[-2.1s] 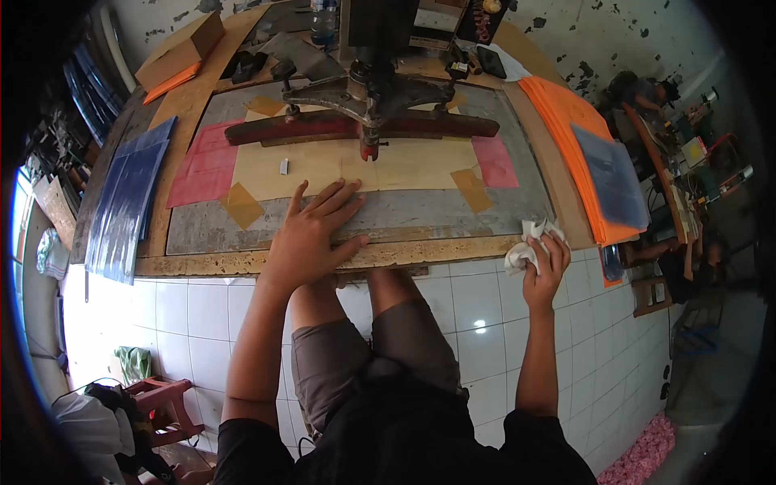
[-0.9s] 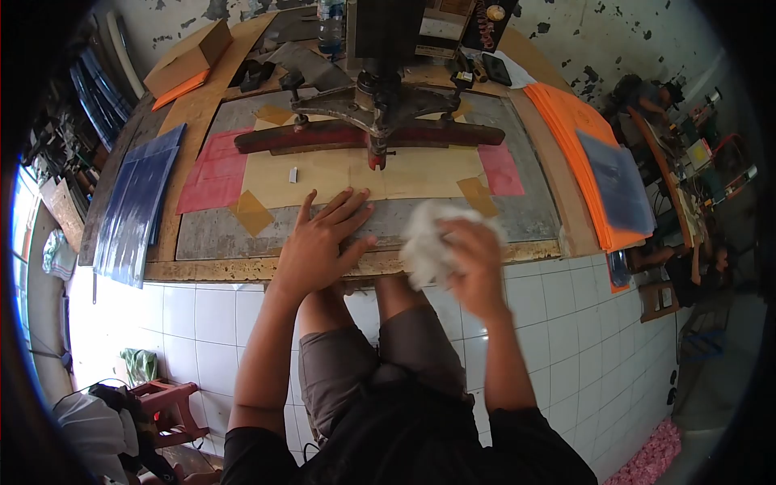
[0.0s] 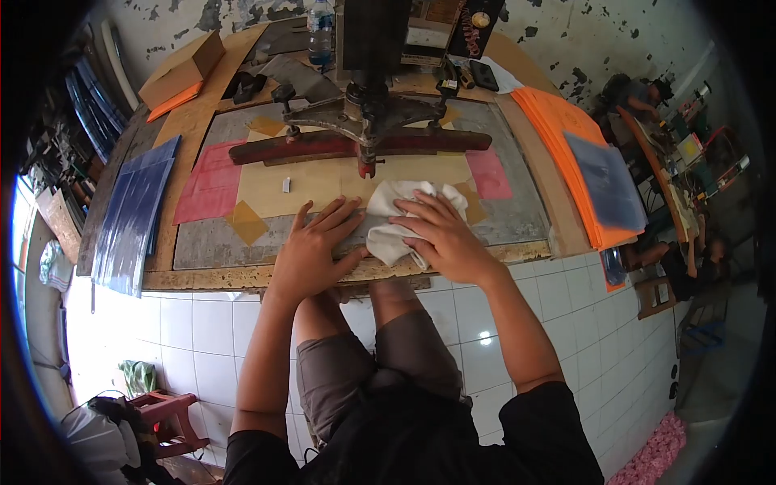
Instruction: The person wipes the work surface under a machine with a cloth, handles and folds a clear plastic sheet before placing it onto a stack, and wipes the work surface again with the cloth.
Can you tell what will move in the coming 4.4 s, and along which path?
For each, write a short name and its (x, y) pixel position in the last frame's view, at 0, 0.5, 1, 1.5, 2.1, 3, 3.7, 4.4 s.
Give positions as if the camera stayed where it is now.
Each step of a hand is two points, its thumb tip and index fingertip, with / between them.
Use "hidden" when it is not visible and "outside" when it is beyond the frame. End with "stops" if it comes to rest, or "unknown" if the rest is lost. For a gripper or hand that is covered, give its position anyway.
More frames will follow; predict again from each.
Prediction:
white cloth: (407, 219) (425, 231) (375, 255) (410, 251) (542, 223) (559, 206) stops
left hand: (362, 252)/(360, 214) (360, 252)/(356, 212) (347, 240)/(355, 215) (353, 240)/(357, 214) (355, 245)/(356, 218) (360, 270)/(353, 231) (345, 308)/(342, 303) (362, 290)/(352, 262)
right hand: (415, 242)/(403, 221) (430, 250)/(420, 225) (366, 298)/(355, 272) (401, 291)/(390, 254) (553, 239)/(551, 222) (525, 254)/(549, 223) (584, 244)/(592, 236) (473, 232)/(475, 204)

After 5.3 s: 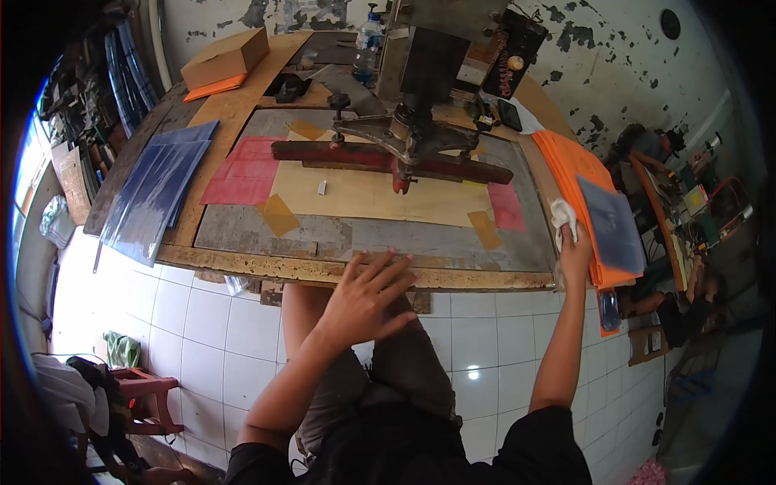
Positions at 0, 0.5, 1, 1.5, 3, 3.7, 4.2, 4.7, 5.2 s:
white cloth: (563, 222) (465, 224) (416, 233) (460, 204) (437, 248) (498, 259) (547, 260) (531, 232) (511, 209)
left hand: (410, 312)/(414, 273) (416, 317)/(425, 277) (412, 313)/(423, 276) (412, 313)/(425, 278) (408, 314)/(424, 280) (415, 314)/(424, 269) (420, 305)/(419, 262) (421, 305)/(429, 270) (426, 283)/(427, 249)
right hand: (563, 227)/(562, 222) (474, 241)/(468, 218) (419, 252)/(409, 235) (439, 221)/(433, 205) (434, 275)/(417, 255) (480, 285)/(481, 259) (537, 271)/(541, 257) (517, 243)/(522, 226) (496, 222)/(499, 206)

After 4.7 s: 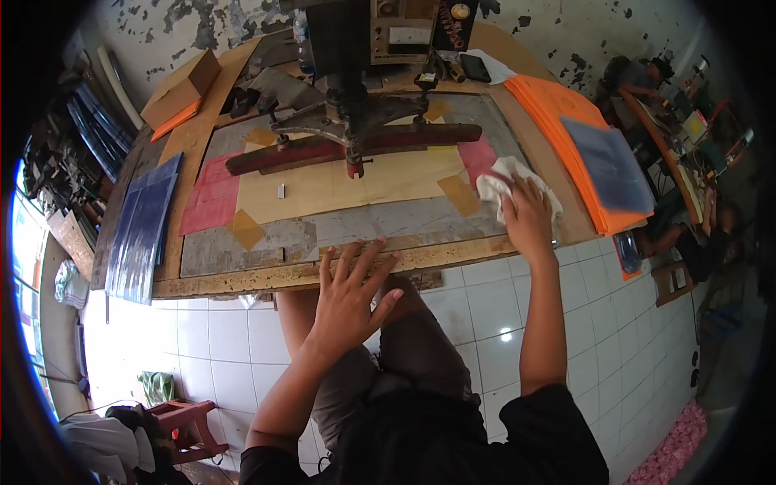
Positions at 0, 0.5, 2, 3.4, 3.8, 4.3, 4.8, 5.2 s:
white cloth: (514, 188) (486, 167) (442, 240) (482, 212) (504, 187) (446, 209) (399, 248) (513, 231)
left hand: (396, 292)/(397, 254) (397, 267)/(392, 231) (376, 242)/(380, 213) (380, 252)/(383, 212) (383, 252)/(382, 213) (381, 253)/(380, 213) (377, 256)/(378, 231) (380, 258)/(381, 219)
right hand: (500, 203)/(503, 183) (473, 184)/(473, 166) (454, 279)/(444, 275) (476, 249)/(494, 216) (495, 208)/(497, 186) (452, 249)/(447, 217) (404, 292)/(383, 267) (533, 260)/(528, 230)

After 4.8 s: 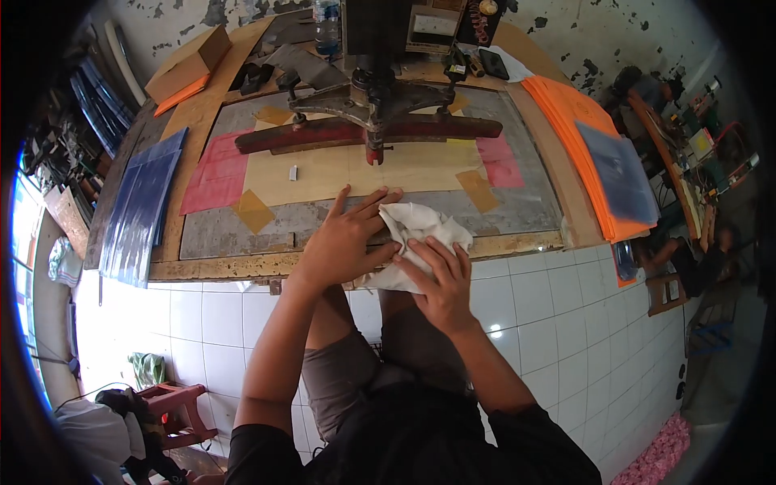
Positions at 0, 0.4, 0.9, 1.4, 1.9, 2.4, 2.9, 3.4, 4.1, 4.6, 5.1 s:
white cloth: (418, 241) (529, 231) (419, 198) (424, 211) (453, 177) (564, 178) (566, 188) stops
clear plastic sheet: (409, 236) (409, 236) (409, 236) (409, 236) (409, 236) (409, 236) (401, 242) (397, 267) (404, 257) (377, 237) (365, 238)
left hand: (394, 247)/(395, 222) (396, 249)/(400, 209) (392, 259)/(394, 215) (388, 260)/(392, 219) (392, 258)/(392, 218) (395, 260)/(392, 222) (343, 271)/(336, 241) (351, 321)/(348, 303) (390, 258)/(387, 226) (321, 214)/(319, 188) (310, 203)/(305, 174)
right hand: (416, 285)/(399, 259) (545, 262)/(543, 232) (422, 238)/(417, 202) (435, 249)/(429, 218) (454, 221)/(444, 192) (564, 200)/(570, 180) (469, 272)/(466, 245) (454, 301)/(452, 275) (484, 278)/(459, 277) (468, 199)/(461, 188) (457, 194)/(455, 178)

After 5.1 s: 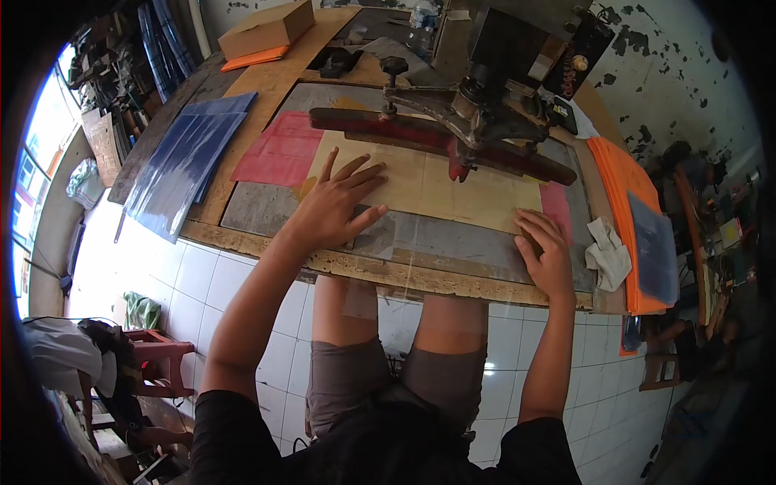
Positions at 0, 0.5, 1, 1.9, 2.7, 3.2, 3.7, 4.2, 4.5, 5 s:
left hand: (382, 209)/(381, 178) (381, 216)/(384, 188) (381, 215)/(381, 187) (380, 209)/(380, 184) (380, 209)/(381, 184) (380, 208)/(380, 183) (378, 207)/(381, 184) (351, 188)/(357, 176) (329, 233)/(328, 207) (329, 272)/(309, 247)
right hand: (518, 238)/(520, 222) (521, 238)/(521, 223) (520, 238)/(520, 222) (519, 239)/(519, 222) (516, 241)/(519, 223) (517, 240)/(521, 222) (517, 241)/(520, 223) (520, 249)/(523, 229) (523, 252)/(528, 233) (534, 249)/(537, 246)

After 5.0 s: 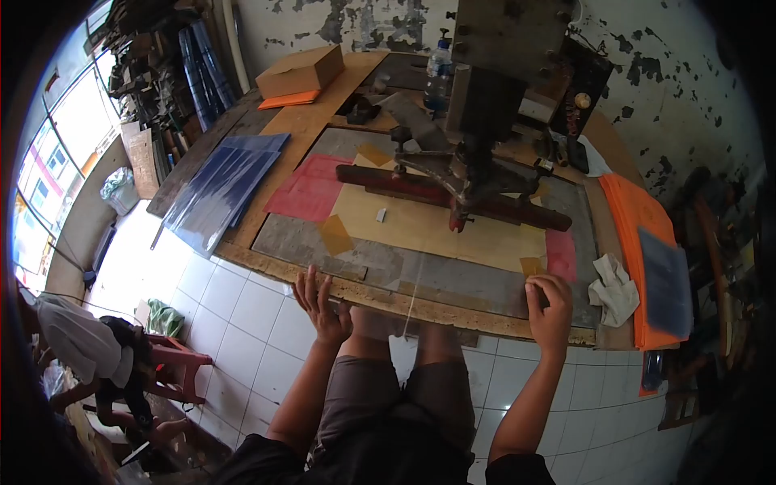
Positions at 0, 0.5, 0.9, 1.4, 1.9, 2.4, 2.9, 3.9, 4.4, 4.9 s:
right hand: (530, 285)/(534, 283) (536, 283)/(545, 301) (542, 284)/(546, 295) (541, 284)/(541, 289) (538, 287)/(545, 301) stops

